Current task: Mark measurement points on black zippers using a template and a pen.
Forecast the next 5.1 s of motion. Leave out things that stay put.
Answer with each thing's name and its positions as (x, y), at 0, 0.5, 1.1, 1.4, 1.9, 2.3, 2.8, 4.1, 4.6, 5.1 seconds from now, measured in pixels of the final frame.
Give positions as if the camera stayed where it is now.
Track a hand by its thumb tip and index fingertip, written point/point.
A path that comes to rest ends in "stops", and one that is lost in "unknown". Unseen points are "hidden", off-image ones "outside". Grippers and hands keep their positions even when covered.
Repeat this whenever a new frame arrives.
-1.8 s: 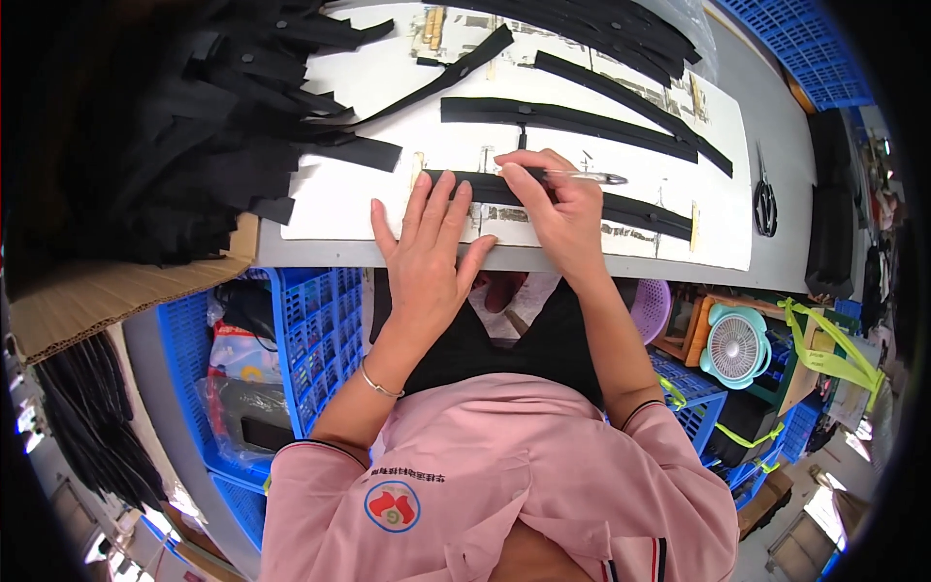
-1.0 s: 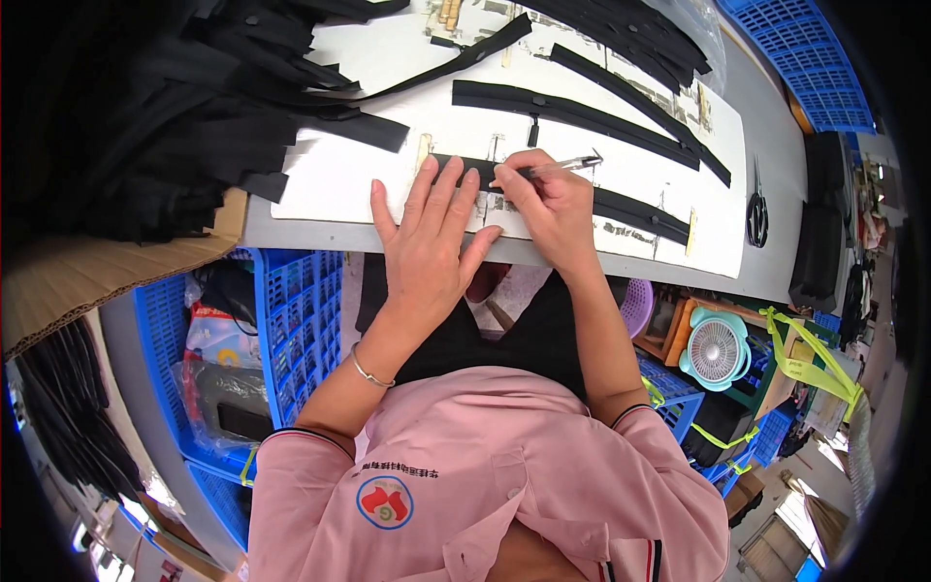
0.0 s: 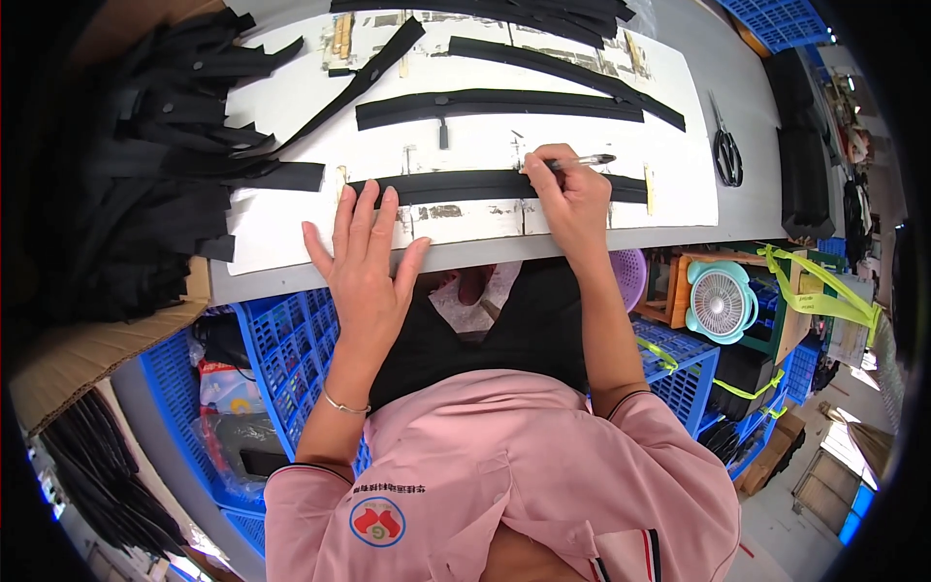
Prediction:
clear marking pen: (569, 162) (563, 169) (605, 181) (658, 172) (631, 171) (631, 178) (652, 193) (642, 245) (643, 239) (628, 237)
black zipper: (332, 108) (332, 108) (332, 108) (332, 108) (332, 108) (332, 108) (332, 108) (518, 190) (501, 186) (493, 187)
left hand: (422, 243)/(393, 195) (505, 199)/(503, 184) (496, 196)/(497, 186) (497, 198)/(498, 186) (587, 197)/(587, 181) (584, 197)/(585, 182) (474, 129)/(462, 98) (428, 188)/(427, 165) (345, 217)/(326, 180) (427, 243)/(408, 199)
right hand: (531, 160)/(531, 162) (526, 160)/(529, 164) (555, 183)/(551, 194) (626, 163)/(620, 165) (606, 164)/(603, 166) (608, 178)/(605, 180) (613, 175)/(614, 169) (628, 214)/(637, 199) (630, 214)/(639, 198) (589, 191)/(587, 172)

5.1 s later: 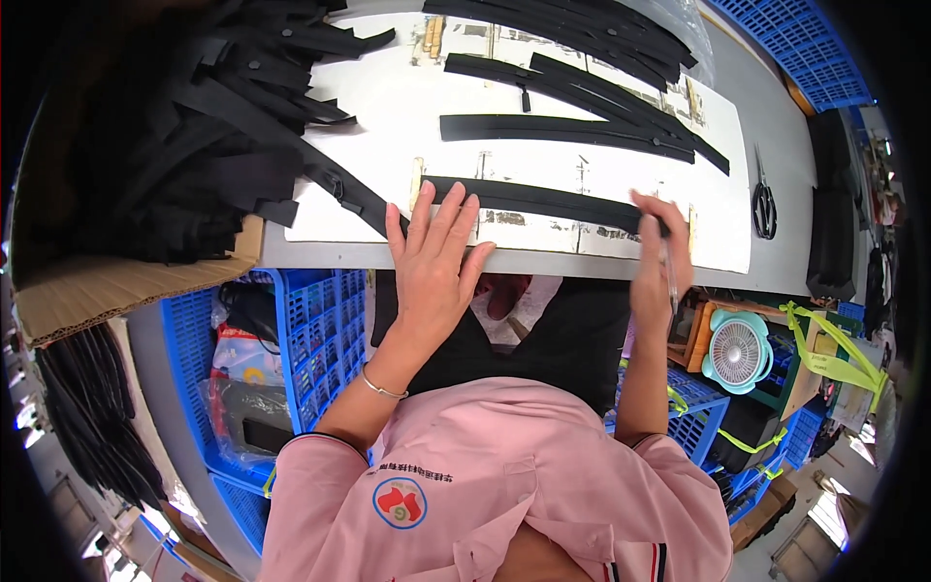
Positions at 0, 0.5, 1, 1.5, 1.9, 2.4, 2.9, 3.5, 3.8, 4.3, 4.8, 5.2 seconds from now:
clear marking pen: (669, 269) (541, 172) (535, 177) (531, 190) (625, 189) (617, 190) (602, 191) (695, 214) (685, 211) (679, 214) (681, 222) (715, 234)
black zipper: (556, 204) (582, 207) (582, 207) (582, 207) (582, 207) (582, 207) (582, 207) (582, 207) (582, 207) (582, 207) (551, 203) (553, 134)
right hand: (640, 222)/(640, 203) (498, 175)/(495, 172) (489, 183)/(492, 182) (501, 195)/(499, 200) (594, 182)/(592, 187) (591, 183)/(588, 184) (580, 197)/(580, 202) (670, 202)/(661, 204) (662, 201)/(655, 202) (656, 208)/(653, 211) (663, 213)/(657, 216) (694, 220)/(685, 217)

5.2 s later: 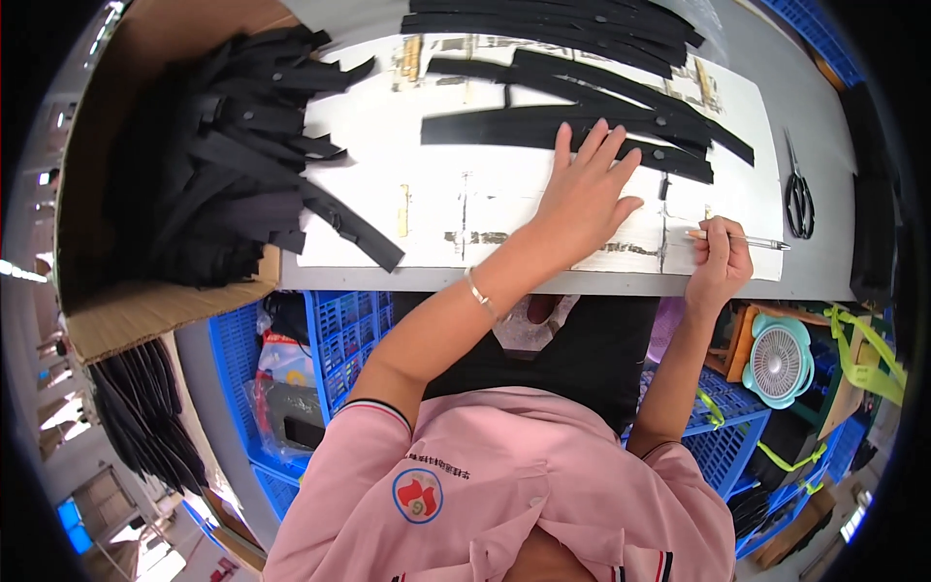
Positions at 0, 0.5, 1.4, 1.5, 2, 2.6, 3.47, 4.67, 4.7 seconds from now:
clear marking pen: (739, 240) (738, 234) (647, 292) (646, 287) (683, 287) (694, 286) (528, 185) (631, 190) (633, 191)
black zipper: (553, 140) (572, 133) stops
black zipper: (276, 175) (276, 175) (522, 211) (531, 212) (561, 217) (556, 212) (578, 212) stops
left hand: (636, 212)/(635, 160) (357, 271)/(379, 230) (626, 231)/(627, 220) (633, 231)/(635, 216) (521, 254)/(518, 212) (483, 252)/(468, 205) (497, 255)/(464, 205) stops
right hand: (715, 224)/(706, 221) (712, 217)/(705, 212) (645, 256)/(667, 237) (637, 260)/(663, 238) (676, 259)/(694, 236) (693, 255)/(706, 231) (485, 189)/(489, 188) (588, 188)/(593, 193) (588, 188)/(592, 192)

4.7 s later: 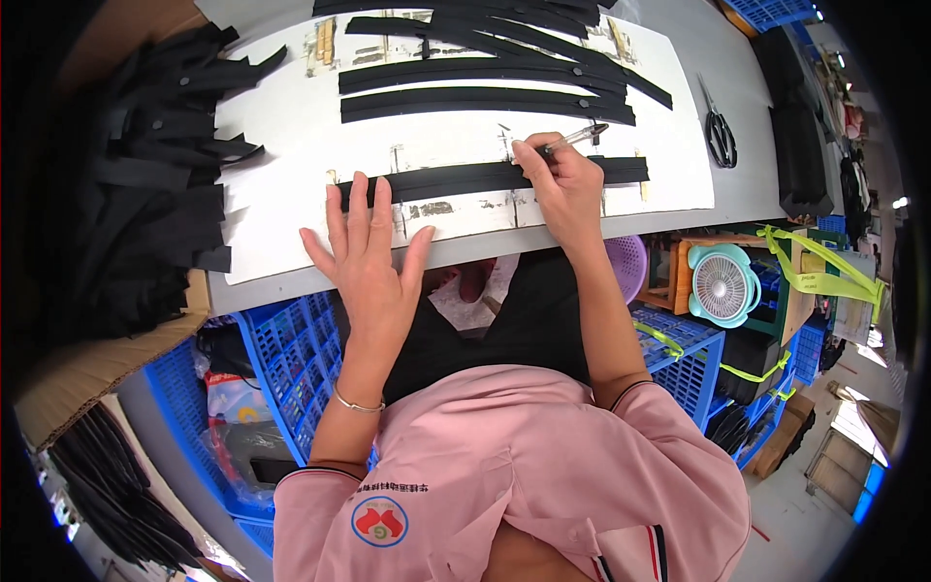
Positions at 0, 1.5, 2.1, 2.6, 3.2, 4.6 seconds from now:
clear marking pen: (561, 144) (624, 238) (615, 232) (618, 232) (657, 168) (660, 180)
left hand: (430, 233)/(390, 185) (486, 223)/(482, 185) (562, 179)/(560, 135) (573, 180)/(569, 163) (576, 183)/(577, 171) (569, 215)/(566, 169)
right hand: (515, 148)/(519, 152) (612, 187)/(628, 166) (608, 190)/(619, 175) (605, 190)/(619, 173) (613, 157)/(613, 151) (623, 170)/(613, 179)

